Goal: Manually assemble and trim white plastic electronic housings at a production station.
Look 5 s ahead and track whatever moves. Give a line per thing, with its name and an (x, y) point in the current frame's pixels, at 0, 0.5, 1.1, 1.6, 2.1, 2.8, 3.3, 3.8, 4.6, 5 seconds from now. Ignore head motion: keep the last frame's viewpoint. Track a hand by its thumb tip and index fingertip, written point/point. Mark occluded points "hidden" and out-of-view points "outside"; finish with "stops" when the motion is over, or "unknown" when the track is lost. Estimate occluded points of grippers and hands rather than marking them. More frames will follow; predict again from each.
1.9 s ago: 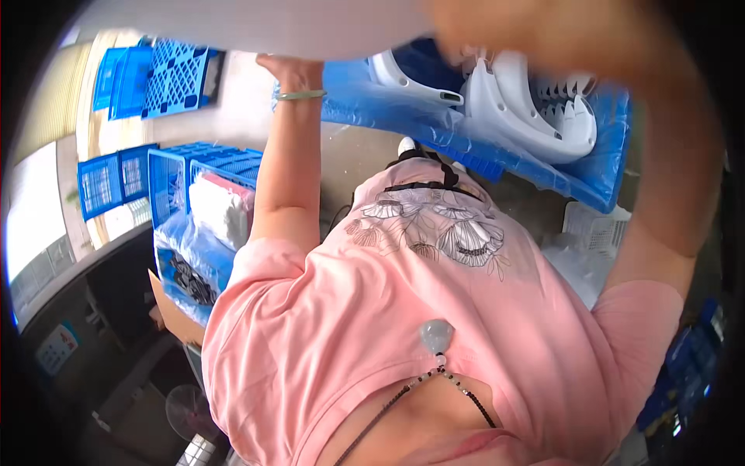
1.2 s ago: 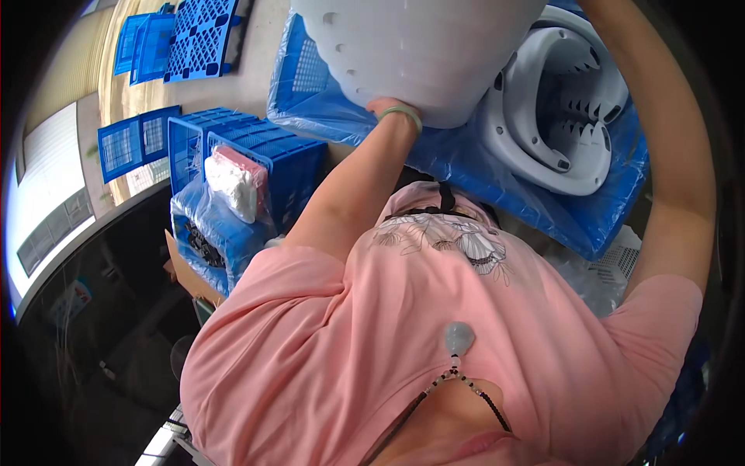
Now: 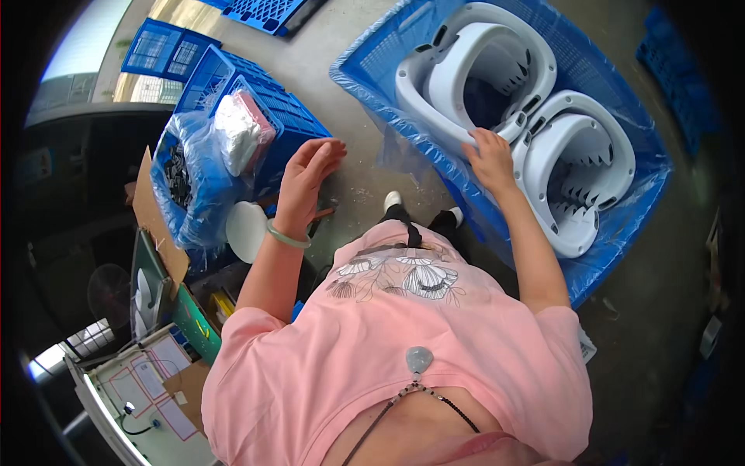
white curved plastic housing: hidden hidden (148, 293) (148, 293) (148, 293) (148, 293) (149, 295) (171, 336) (209, 367) (215, 377)
white T-shaped plastic sprue: hidden hidden (162, 244) (162, 244) (162, 244) (150, 233) hidden hidden hidden hidden
white T-shaped plastic sprue: hidden hidden hidden hidden (140, 294) (140, 294) (140, 294) (140, 294) (113, 229) hidden
left hand: (320, 144)/(333, 139) (265, 263)/(260, 254) (266, 358)/(266, 361) (251, 400)/(253, 404) (224, 381)/(226, 384) (195, 354)/(196, 355) (185, 340)/(185, 342) (168, 335)/(173, 333) (195, 361)/(201, 355) (207, 378)/(206, 374)
right hand: (466, 143)/(473, 129) (368, 175)/(367, 164) (248, 262)/(248, 259) (179, 221)/(177, 213) (175, 239)/(177, 235) (150, 224)/(154, 225) (144, 286)/(141, 281) (167, 319)/(163, 321) (115, 228)/(114, 222) (170, 293)/(171, 291)

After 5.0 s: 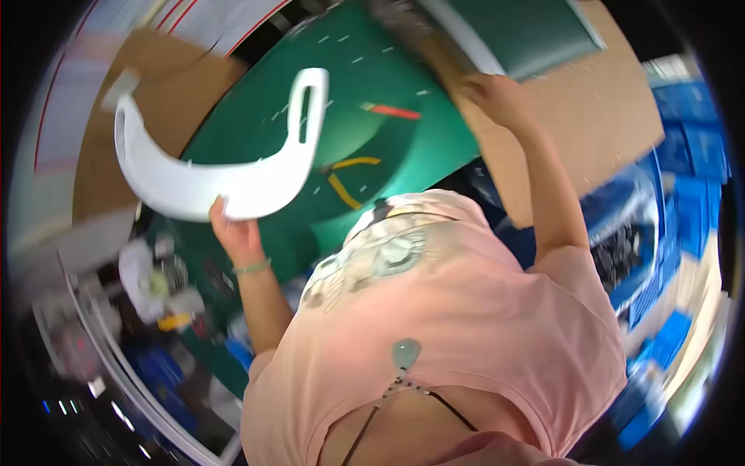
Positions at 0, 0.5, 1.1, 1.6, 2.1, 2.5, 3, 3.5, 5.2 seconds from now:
white curved plastic housing: (221, 192) (224, 279) (234, 244) (231, 268) (224, 260) (230, 249) (231, 273) (237, 279) (273, 233)
yellow-handled cutters: (346, 177) (346, 177) (346, 177) (349, 170) (325, 180) (295, 195) (282, 213) (283, 208) (411, 115)
left hand: (216, 201)/(224, 188) (202, 293)/(202, 273) (195, 256)/(202, 228) (203, 272)/(208, 244) (195, 257)/(200, 230) (180, 235)/(188, 202) (170, 231)/(185, 193) (187, 227)/(195, 199) (271, 192)/(264, 201)
right hand: (465, 89)/(464, 83) (349, 150)/(345, 132) (399, 107)/(402, 96) (371, 138)/(369, 132) (393, 171)/(388, 159) (323, 186)/(318, 174) (310, 211)/(303, 185) (310, 206)/(303, 187) (392, 103)/(399, 105)

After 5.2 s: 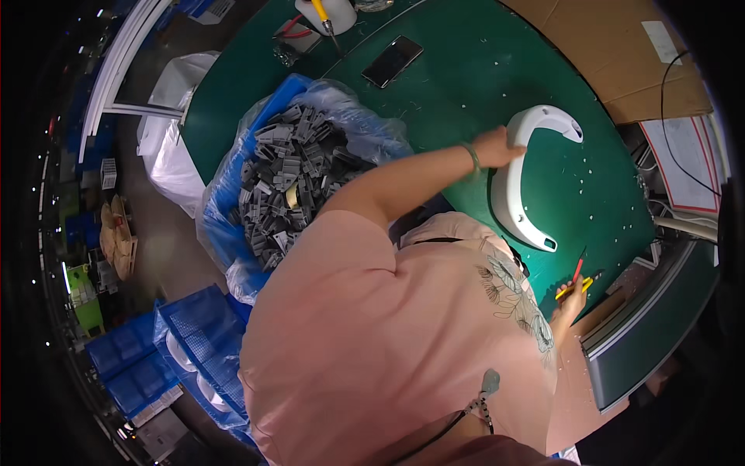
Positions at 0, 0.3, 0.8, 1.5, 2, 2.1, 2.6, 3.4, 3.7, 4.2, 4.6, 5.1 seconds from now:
white curved plastic housing: (508, 175) (509, 158) (509, 158) (509, 158) (509, 158) (509, 158) (562, 168) (573, 203) (579, 208) (586, 233) (583, 222) (584, 243)
yellow-handled cutters: (574, 288) (560, 307) (551, 292) (546, 291) (552, 283) (553, 280) (562, 270) (576, 309) stops
red-handled trimming knife: (579, 267) (579, 267) (579, 267) (579, 267) (579, 267) (579, 267) (579, 267) (595, 277) (609, 286) (635, 280) (635, 307) (631, 309)
left hand: (521, 149)/(500, 130) (415, 67)/(392, 44) (410, 71)/(393, 47) (421, 64)/(394, 37) (516, 213)/(543, 188) (507, 230)/(537, 215) (543, 192)/(553, 166) (597, 178)/(600, 159) (598, 184)/(604, 163) (593, 221)/(603, 190) (586, 218)/(597, 183) (585, 241)/(598, 202)
right hand: (583, 270)/(577, 272) (565, 295)/(562, 295) (553, 283)/(553, 281) (547, 282)/(547, 284) (543, 277)/(550, 281) (543, 276)/(559, 279) (577, 263)/(569, 256) (609, 269)/(614, 250) (594, 261)/(598, 249) (621, 257)/(624, 247) (629, 280)/(631, 266) (617, 276)/(621, 263)

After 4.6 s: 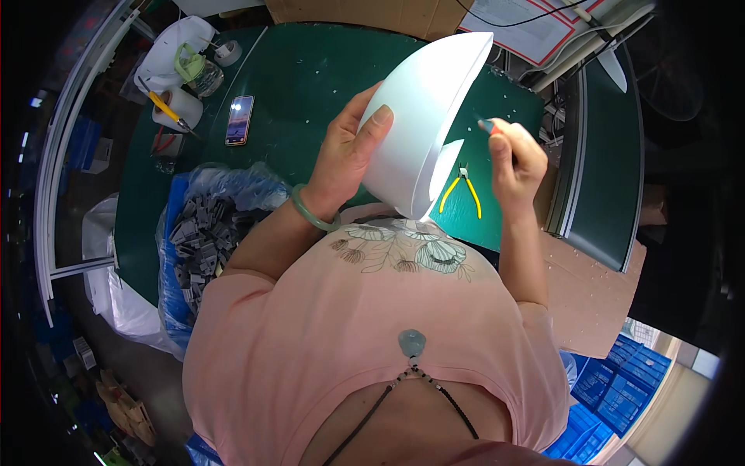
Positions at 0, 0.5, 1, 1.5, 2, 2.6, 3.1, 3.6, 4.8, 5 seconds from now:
white curved plastic housing: (413, 122) (426, 134) (418, 130) (445, 90) (427, 125) (247, 215) (244, 239) (256, 229) (203, 255) (210, 269)
red-handled trimming knife: (492, 128) (479, 128) (526, 84) (522, 36) (469, 86) (527, 126) (474, 185) (498, 107) (501, 127) (488, 137)
left hand: (390, 111)/(396, 85) (401, 126)/(405, 96) (392, 148)/(395, 103) (424, 111)/(429, 95) (400, 74)/(419, 88) (412, 107)/(454, 139) (440, 138)/(451, 116) (453, 186)/(471, 164) (433, 153)/(441, 128) (441, 157)/(445, 127)
right hand: (494, 127)/(491, 117) (476, 132)/(477, 122) (526, 84)/(513, 93) (506, 43)/(485, 53) (474, 96)/(483, 92) (510, 119)/(483, 111) (483, 190)/(482, 172) (505, 113)/(502, 110) (508, 132)/(506, 121) (499, 144)/(498, 129)

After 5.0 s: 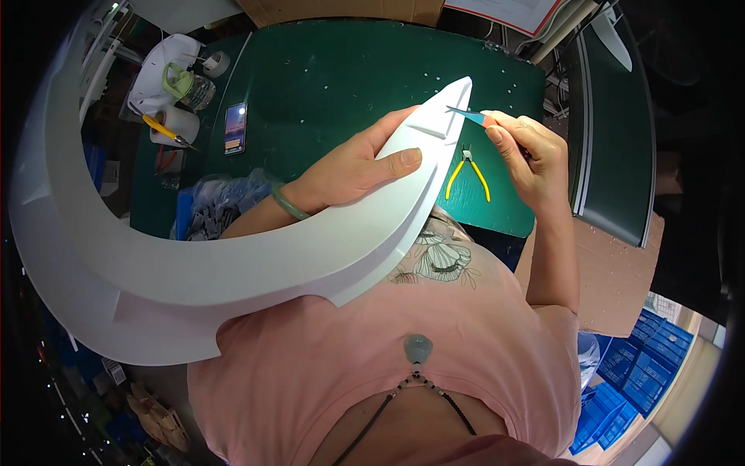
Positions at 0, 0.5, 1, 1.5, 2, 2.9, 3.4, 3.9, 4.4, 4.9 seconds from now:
white curved plastic housing: (209, 285) (212, 291) (208, 284) (210, 255) (229, 237) (332, 146) (400, 122) (358, 121) (374, 174) (374, 174)
red-handled trimming knife: (482, 119) (492, 113) (494, 104) (478, 102) (497, 104) (485, 137) (520, 169) (497, 156) (509, 170) (509, 170)
left hand: (426, 148)/(432, 114) (425, 152)/(430, 117) (424, 152)/(429, 117) (427, 142)/(436, 114) (422, 140)/(437, 121) (296, 115)/(340, 108) (389, 145)/(381, 119) (344, 123)/(356, 110) (227, 220)/(224, 216) (219, 219)/(211, 202)
right hand: (493, 126)/(490, 110) (502, 121)/(502, 110) (499, 109)/(498, 98) (477, 113)/(476, 102) (490, 116)/(489, 104) (464, 140)/(457, 136) (508, 161)/(511, 161) (488, 167)/(495, 160) (521, 187)/(526, 183) (519, 263)/(522, 260)

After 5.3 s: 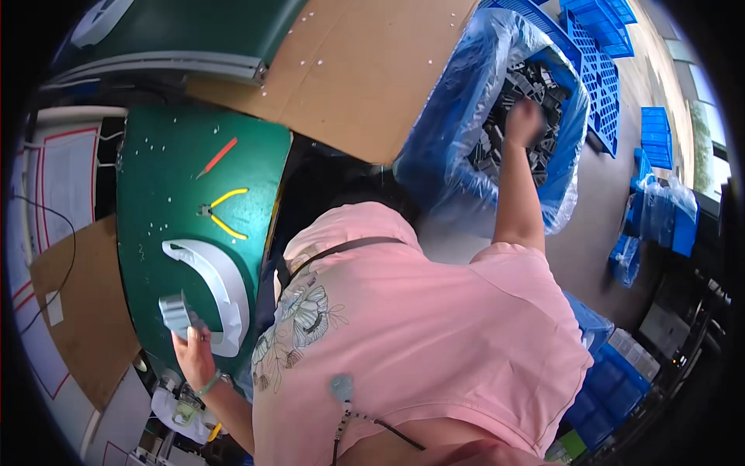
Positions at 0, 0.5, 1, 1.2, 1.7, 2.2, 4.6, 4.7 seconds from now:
white curved plastic housing: (231, 291) (231, 291) (231, 291) (231, 291) (241, 283) (241, 284) (247, 293) (250, 281)
gray ribbed plastic insert: (179, 316) (212, 280) (187, 316) (214, 305) (228, 299) (229, 303) (195, 342) (190, 327)
gray ribbed plastic insert: hidden hidden (233, 106) (181, 228) (186, 227) (192, 225) (176, 249) (178, 227)
left hand: (189, 322)/(180, 308) (194, 289)/(199, 270) (178, 319)/(175, 310) (210, 304)/(209, 299) (231, 300)/(223, 296) (228, 306)/(221, 302) (193, 280)/(157, 275) (211, 320)/(200, 305)
right hand: (518, 100)/(523, 95) (502, 93)/(511, 87) (232, 97)/(228, 99) (183, 235)/(194, 221) (188, 236)/(187, 213) (194, 241)/(188, 205) (167, 262)/(175, 252) (172, 239)/(180, 230)

